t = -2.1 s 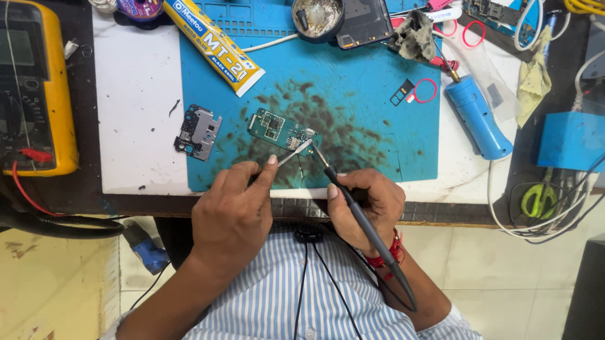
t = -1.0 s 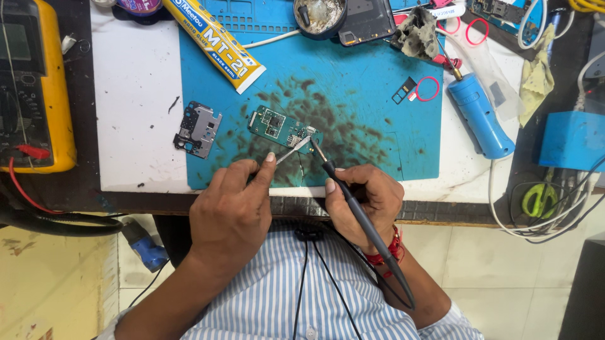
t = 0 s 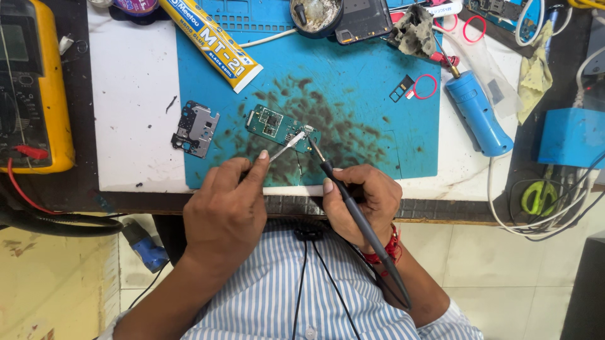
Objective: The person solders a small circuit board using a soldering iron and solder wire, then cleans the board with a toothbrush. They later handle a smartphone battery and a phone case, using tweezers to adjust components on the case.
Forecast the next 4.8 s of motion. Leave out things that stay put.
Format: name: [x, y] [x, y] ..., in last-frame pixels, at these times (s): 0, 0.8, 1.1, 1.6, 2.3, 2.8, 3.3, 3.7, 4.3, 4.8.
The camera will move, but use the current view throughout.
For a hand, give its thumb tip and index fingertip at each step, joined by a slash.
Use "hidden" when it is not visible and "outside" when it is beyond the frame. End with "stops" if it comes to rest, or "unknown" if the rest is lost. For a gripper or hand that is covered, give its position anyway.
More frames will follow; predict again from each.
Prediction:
thin metal spudger: [273, 158] [270, 152] [228, 98] [210, 114] stops
small green circuit board: [281, 128] [281, 128] [281, 128] [291, 140] [291, 146] stops
left hand: [257, 184]/[265, 154] [252, 175]/[257, 148] [233, 128]/[227, 92] [297, 156]/[291, 111] [295, 160]/[292, 119] stops
right hand: [331, 179]/[341, 175] [331, 179]/[341, 175] [335, 178]/[344, 168] [335, 174]/[347, 164] [333, 170]/[344, 169] [324, 169]/[337, 169] stops

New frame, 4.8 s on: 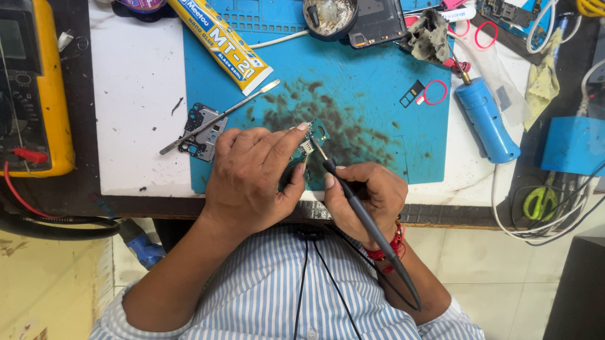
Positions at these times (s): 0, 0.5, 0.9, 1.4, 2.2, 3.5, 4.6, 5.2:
grey soldering iron: [359, 208] [364, 206] [364, 205] [363, 205] [373, 207] stops
left hand: [300, 167]/[303, 125] [299, 166]/[303, 124] [289, 163]/[303, 126] [294, 171]/[303, 127] [287, 173]/[300, 142] [288, 173]/[295, 161] stops
right hand: [331, 174]/[343, 173] [338, 171]/[349, 169] [337, 172]/[348, 171] [336, 172]/[346, 169] [344, 173]/[353, 166] [339, 170]/[348, 168] stops

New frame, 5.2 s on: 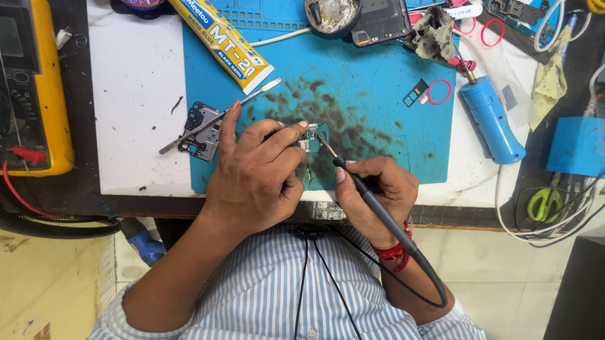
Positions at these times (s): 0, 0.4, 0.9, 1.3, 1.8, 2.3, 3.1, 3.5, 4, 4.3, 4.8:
left hand: [289, 170]/[295, 160] [289, 172]/[296, 159] [289, 170]/[297, 159] [289, 171]/[297, 160] [266, 82]/[263, 32] [270, 40]/outside [300, 164]/[292, 125] stops

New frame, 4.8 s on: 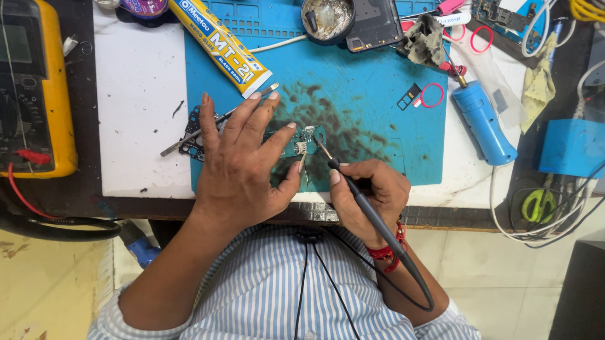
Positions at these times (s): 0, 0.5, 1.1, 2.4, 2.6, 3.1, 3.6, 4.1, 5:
grey soldering iron: [365, 205] [364, 205] [364, 204] [377, 206] stops
left hand: [298, 166]/[289, 128] [298, 166]/[288, 129] [298, 167]/[294, 131] [291, 171]/[298, 153] stops

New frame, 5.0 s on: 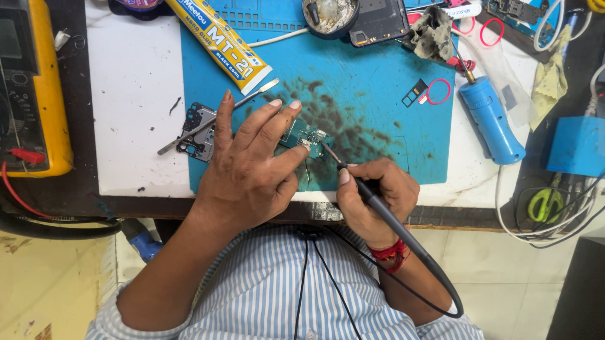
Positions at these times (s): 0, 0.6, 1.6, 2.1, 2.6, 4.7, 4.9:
small green circuit board: [299, 134] [299, 134] [302, 148] [306, 149] [306, 148] [293, 157] [293, 157]
right hand: [347, 170]/[356, 173] [348, 170]/[356, 172] [344, 169]/[353, 169] [341, 166]/[352, 167] [341, 167]/[350, 166] [352, 173]/[373, 160] [354, 178]/[368, 167]

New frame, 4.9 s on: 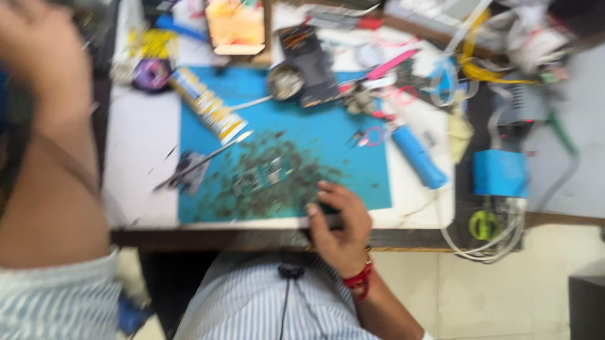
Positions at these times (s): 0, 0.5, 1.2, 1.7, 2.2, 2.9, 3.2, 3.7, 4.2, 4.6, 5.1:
white toothbrush: [378, 83] [378, 83] [378, 83] [378, 83] [378, 83] [378, 83] [378, 83] [366, 95] [354, 107] [337, 114] [320, 182]
dirty grey rag: [359, 100] [359, 100] [359, 100] [359, 100] [359, 100] [359, 100] [359, 100] [350, 110] [362, 119] [341, 140] [338, 149]
left hand: [87, 43]/[83, 36] outside [51, 6]/[36, 4] [38, 21]/[41, 32] [55, 41]/[47, 25] [213, 238]/[191, 203] [270, 198]/[256, 161] [270, 198]/[259, 165] [268, 195]/[262, 167] stops
right hand: [314, 206]/[323, 195] [304, 214]/[313, 203] [311, 214]/[318, 206] [307, 211]/[314, 203] [307, 210]/[313, 202] [352, 177]/[361, 162] [380, 113]/[381, 105] [351, 102]/[355, 93] [361, 108]/[360, 99] [355, 126]/[343, 107] [336, 208]/[320, 181]

